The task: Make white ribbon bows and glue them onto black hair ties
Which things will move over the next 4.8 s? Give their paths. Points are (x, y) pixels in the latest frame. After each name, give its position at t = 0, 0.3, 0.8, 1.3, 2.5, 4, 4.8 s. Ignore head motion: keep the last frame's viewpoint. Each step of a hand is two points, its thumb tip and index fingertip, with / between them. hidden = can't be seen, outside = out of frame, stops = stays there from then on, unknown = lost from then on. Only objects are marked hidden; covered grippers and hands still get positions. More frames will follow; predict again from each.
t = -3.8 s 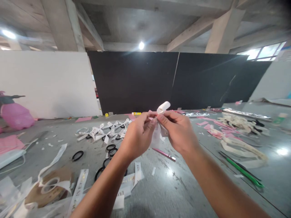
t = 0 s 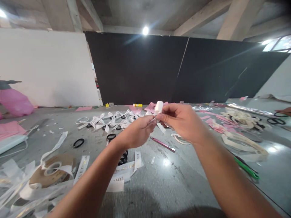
white ribbon bow: (158, 114) (159, 112) (153, 115) (153, 113) (158, 110) (151, 117) (153, 117)
left hand: (159, 121)/(156, 130) (161, 121)/(159, 120) (153, 112)/(151, 120) (155, 110)/(158, 120) (155, 117)/(160, 111) (151, 115)/(148, 122) (155, 120)/(157, 127)
right hand: (153, 115)/(159, 120) (155, 114)/(157, 116) (153, 119)/(155, 111) (154, 115)/(160, 114) (156, 110)/(159, 114) (153, 121)/(150, 109) (156, 119)/(155, 123)

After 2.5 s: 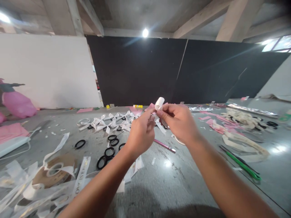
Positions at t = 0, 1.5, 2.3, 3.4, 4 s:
white ribbon bow: (157, 111) (150, 119) (153, 118) (166, 144) (178, 139)
left hand: (155, 118)/(159, 112) (151, 117)/(148, 123) (155, 121)/(157, 128) (168, 161)/(164, 151) (163, 154)/(163, 159)
right hand: (155, 111)/(159, 115) (153, 122)/(150, 111) (155, 120)/(155, 124) (169, 141)/(169, 146) (176, 135)/(179, 137)

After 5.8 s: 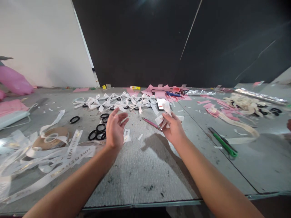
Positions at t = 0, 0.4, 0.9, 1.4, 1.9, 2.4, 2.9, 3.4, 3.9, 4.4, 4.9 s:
white ribbon bow: (164, 116) (162, 117) (149, 122) (137, 119) (128, 116) (103, 108) (117, 84) (83, 70) (74, 66) stops
dark red craft knife: (151, 124) (151, 124) (151, 124) (151, 124) (151, 124) (151, 124) (149, 122) (113, 76) (108, 88) (113, 96) (114, 99)
left hand: (117, 115)/(119, 109) (126, 113)/(126, 109) (153, 135)/(141, 136) (146, 119)/(142, 124) (137, 121)/(129, 123) (110, 105)/(108, 110) (128, 93)/(125, 97) (96, 76)/(90, 84) (88, 69)/(79, 79) (88, 71)/(82, 76) (87, 70)/(81, 76)
right hand: (162, 113)/(166, 112) (160, 114)/(163, 113) (153, 121)/(154, 113) (137, 133)/(139, 132) (138, 132)/(139, 138) (160, 151)/(165, 156) (153, 122)/(154, 125) (123, 82)/(127, 93) (119, 94)/(126, 108) (113, 101)/(122, 109) (113, 104)/(120, 112)

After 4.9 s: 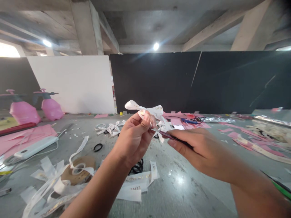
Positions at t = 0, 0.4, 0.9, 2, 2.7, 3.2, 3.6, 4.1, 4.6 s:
white ribbon bow: (145, 111) (145, 111) (146, 111) (150, 113) (144, 109) (141, 109) (139, 108) (139, 107) (137, 105)
dark red craft knife: (171, 137) (170, 137) (171, 137) (172, 137) (169, 134) (165, 135) (164, 134) (163, 133) (180, 120)
left hand: (152, 114)/(151, 120) (154, 114)/(150, 120) (155, 114)/(151, 121) (159, 117)/(154, 125) (155, 116)/(152, 124) (153, 116)/(150, 123) (152, 115)/(150, 122) (151, 114)/(148, 121) (153, 114)/(145, 119)
right hand: (168, 140)/(169, 147) (168, 141)/(167, 146) (170, 140)/(178, 154) (171, 139)/(176, 154) (165, 137)/(173, 150) (164, 138)/(169, 153) (168, 138)/(162, 152) (167, 137)/(161, 150) (182, 122)/(176, 134)

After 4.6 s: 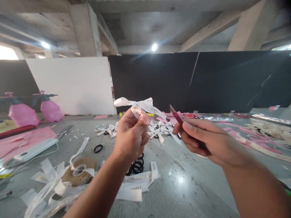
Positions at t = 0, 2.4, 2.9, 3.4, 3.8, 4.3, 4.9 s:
white ribbon bow: (136, 105) (180, 126) (183, 141) (186, 145) (188, 151) (189, 156) (189, 153)
dark red craft knife: (179, 119) hidden (207, 132) (207, 145) (204, 147) (194, 156) (192, 150)
left hand: (152, 115)/(145, 119) (161, 135)/(157, 137) (180, 164)/(177, 158) unknown

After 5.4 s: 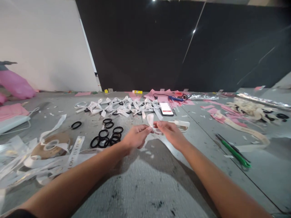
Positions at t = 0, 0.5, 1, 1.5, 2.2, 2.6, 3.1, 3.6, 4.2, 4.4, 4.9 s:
white ribbon bow: (151, 127) (153, 130) (172, 145) (178, 147) stops
black hair tie: (104, 134) (104, 134) (104, 135) (137, 142) (153, 147) (152, 148) (149, 143) stops
small white glue bottle: (182, 124) (182, 124) (182, 124) (178, 124) (175, 117) (166, 129) (165, 131) (163, 133) stops
left hand: (152, 127)/(152, 134) (150, 135)/(145, 138) (103, 135)/(100, 132) (133, 139)/(135, 140) (153, 153)/(151, 150) (150, 153)/(151, 151) (148, 149)/(150, 148) stops
right hand: (155, 124)/(155, 130) (153, 127)/(157, 134) (170, 146)/(173, 144) (173, 123)/(175, 123) (171, 119)/(171, 115) (166, 133)/(165, 125) (164, 130)/(163, 129) (160, 132)/(161, 131) stops

